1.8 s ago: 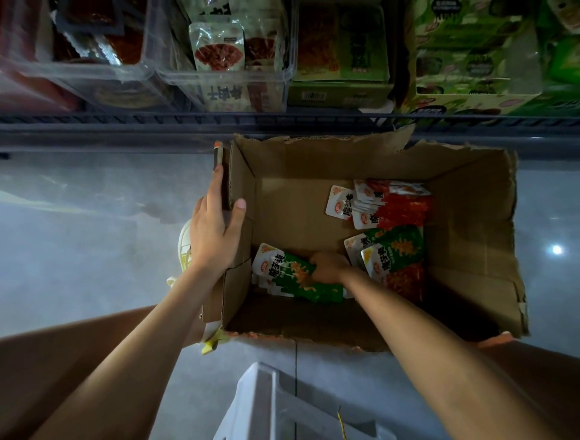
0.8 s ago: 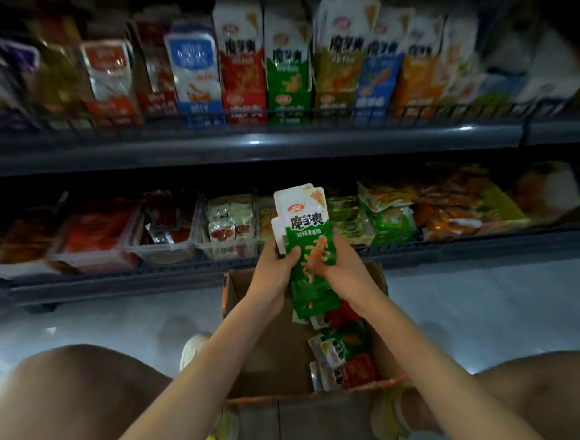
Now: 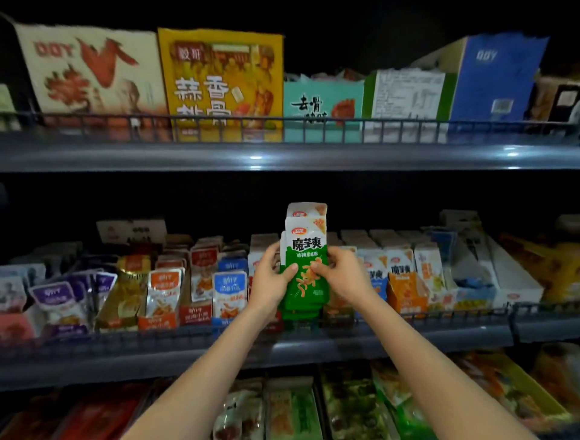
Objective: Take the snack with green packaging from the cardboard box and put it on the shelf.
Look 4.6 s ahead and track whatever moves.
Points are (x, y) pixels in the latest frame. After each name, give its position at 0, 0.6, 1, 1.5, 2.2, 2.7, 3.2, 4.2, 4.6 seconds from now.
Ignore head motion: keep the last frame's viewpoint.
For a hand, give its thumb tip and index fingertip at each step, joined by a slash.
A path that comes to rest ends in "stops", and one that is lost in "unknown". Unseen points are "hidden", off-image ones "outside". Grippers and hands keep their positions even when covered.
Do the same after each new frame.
green konjac snack packets (first bunch): (305, 261) (301, 259) (299, 269) (299, 272) stops
left hand: (296, 263)/(286, 241) (292, 262)/(284, 245) (290, 273)/(284, 252) (295, 273)/(283, 250) (295, 283)/(291, 254) (297, 285)/(294, 248) (298, 266)/(283, 249) (291, 333)/(287, 319) outside
right hand: (310, 261)/(314, 256) (303, 258)/(315, 251) (302, 269)/(315, 257) (304, 270)/(314, 255) (311, 263)/(312, 248) (312, 272)/(317, 249) (313, 254)/(309, 248) (357, 353)/(352, 336) outside

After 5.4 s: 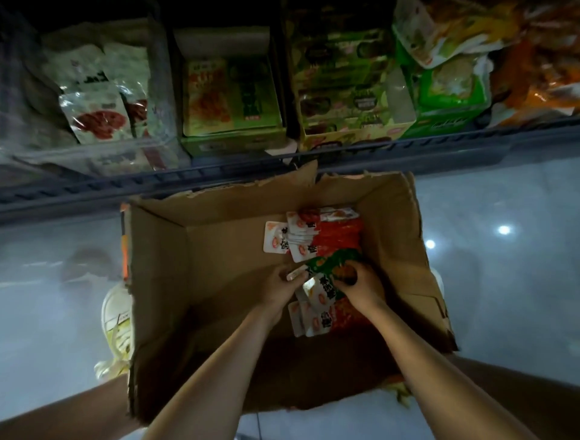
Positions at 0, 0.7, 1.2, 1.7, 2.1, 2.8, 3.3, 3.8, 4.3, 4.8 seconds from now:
green konjac snack packets (second bunch): (328, 275) (330, 312) hidden hidden hidden hidden hidden hidden hidden hidden
left hand: (307, 272)/(299, 271) (303, 294)/(303, 280) (284, 260)/(272, 208) unknown
right hand: (332, 279)/(343, 260) (326, 280)/(330, 240) (319, 338)/(306, 280) unknown

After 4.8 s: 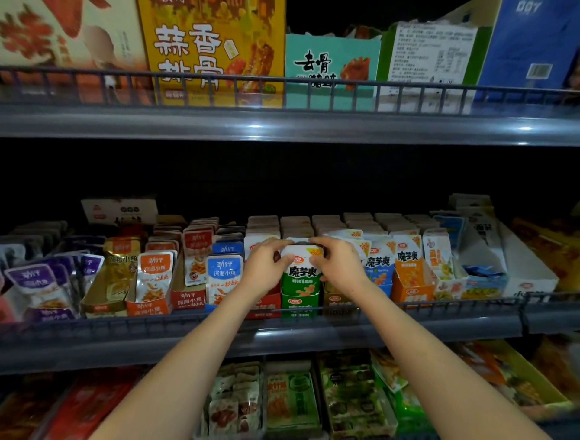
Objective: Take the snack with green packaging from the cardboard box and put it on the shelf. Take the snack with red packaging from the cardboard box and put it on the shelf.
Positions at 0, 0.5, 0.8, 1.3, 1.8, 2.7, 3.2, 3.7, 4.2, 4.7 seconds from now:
red konjac snack packets (first bunch): outside outside outside outside outside outside (277, 303) (260, 252) (263, 261) (261, 265)
left hand: (292, 252)/(289, 237) (281, 289)/(283, 278) (305, 437)/(313, 438) outside outside outside (263, 294)/(252, 270) (248, 249)/(246, 240) (251, 256)/(249, 251) (251, 249)/(244, 229)
right hand: (311, 255)/(310, 234) (344, 322)/(342, 303) outside outside outside outside/(332, 438) (280, 292)/(283, 282) (259, 249)/(277, 239) (266, 251)/(282, 228) (273, 237)/(280, 220)

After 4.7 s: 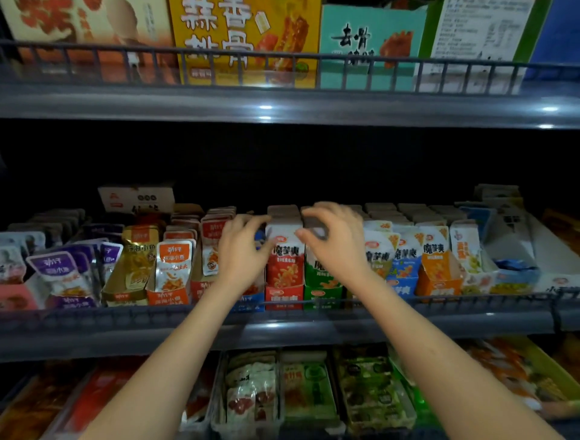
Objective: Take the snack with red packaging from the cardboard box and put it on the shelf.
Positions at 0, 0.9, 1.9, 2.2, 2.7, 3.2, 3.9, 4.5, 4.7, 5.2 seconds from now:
red konjac snack packets (second bunch): outside outside outside outside outside outside (348, 424) (323, 346) (292, 280) (283, 237)
left hand: (273, 238)/(265, 217) outside outside outside outside outside (333, 431)/(306, 414) (338, 345)/(319, 299) (297, 277)/(277, 245) (283, 234)/(268, 214)
right hand: (298, 226)/(304, 208) outside outside outside outside outside (371, 423)/(380, 398) (334, 303)/(341, 281) (304, 246)/(320, 222) (296, 220)/(302, 199)

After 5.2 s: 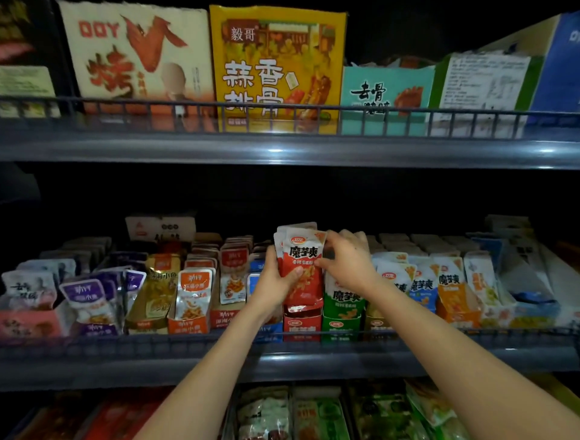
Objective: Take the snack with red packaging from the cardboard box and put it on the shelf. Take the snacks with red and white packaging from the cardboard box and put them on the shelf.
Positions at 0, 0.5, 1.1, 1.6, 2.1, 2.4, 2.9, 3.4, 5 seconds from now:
red konjac snack packets (second bunch): (302, 268) (300, 275) (306, 279) (306, 282) (304, 288) stops
left hand: (303, 266)/(287, 245) (300, 280)/(290, 250) (298, 279)/(287, 243) (297, 292)/(285, 258) (289, 297)/(282, 267) (290, 281)/(278, 254) (294, 274)/(283, 253) (310, 416)/(315, 399) outside
right hand: (314, 252)/(320, 231) (310, 268)/(320, 251) (313, 252)/(308, 232) (308, 265)/(315, 243) (308, 261)/(309, 261) (313, 245)/(312, 243) (320, 251)/(318, 250) outside outside

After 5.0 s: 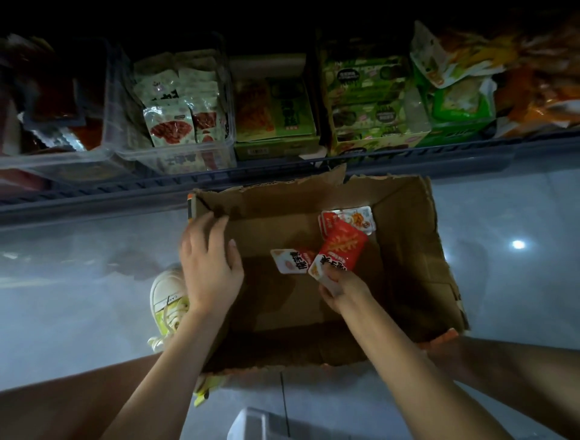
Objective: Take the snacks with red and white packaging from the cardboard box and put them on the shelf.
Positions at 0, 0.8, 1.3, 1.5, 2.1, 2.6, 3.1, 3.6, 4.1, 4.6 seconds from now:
red konjac snack packets (pair): (331, 254) (281, 238) (277, 244) (266, 244) hidden hidden hidden hidden hidden hidden
red and white snack packets: (349, 220) (349, 220) (346, 220) (353, 216) (394, 33) hidden hidden hidden hidden hidden
left hand: (231, 241)/(223, 220) (278, 232)/(275, 226) (271, 237)/(265, 229) (261, 232)/(250, 220) (211, 46)/outside unknown
right hand: (319, 265)/(324, 268) (339, 239)/(338, 241) (343, 227)/(339, 228) (350, 225)/(356, 221) (405, 26)/(398, 16) unknown

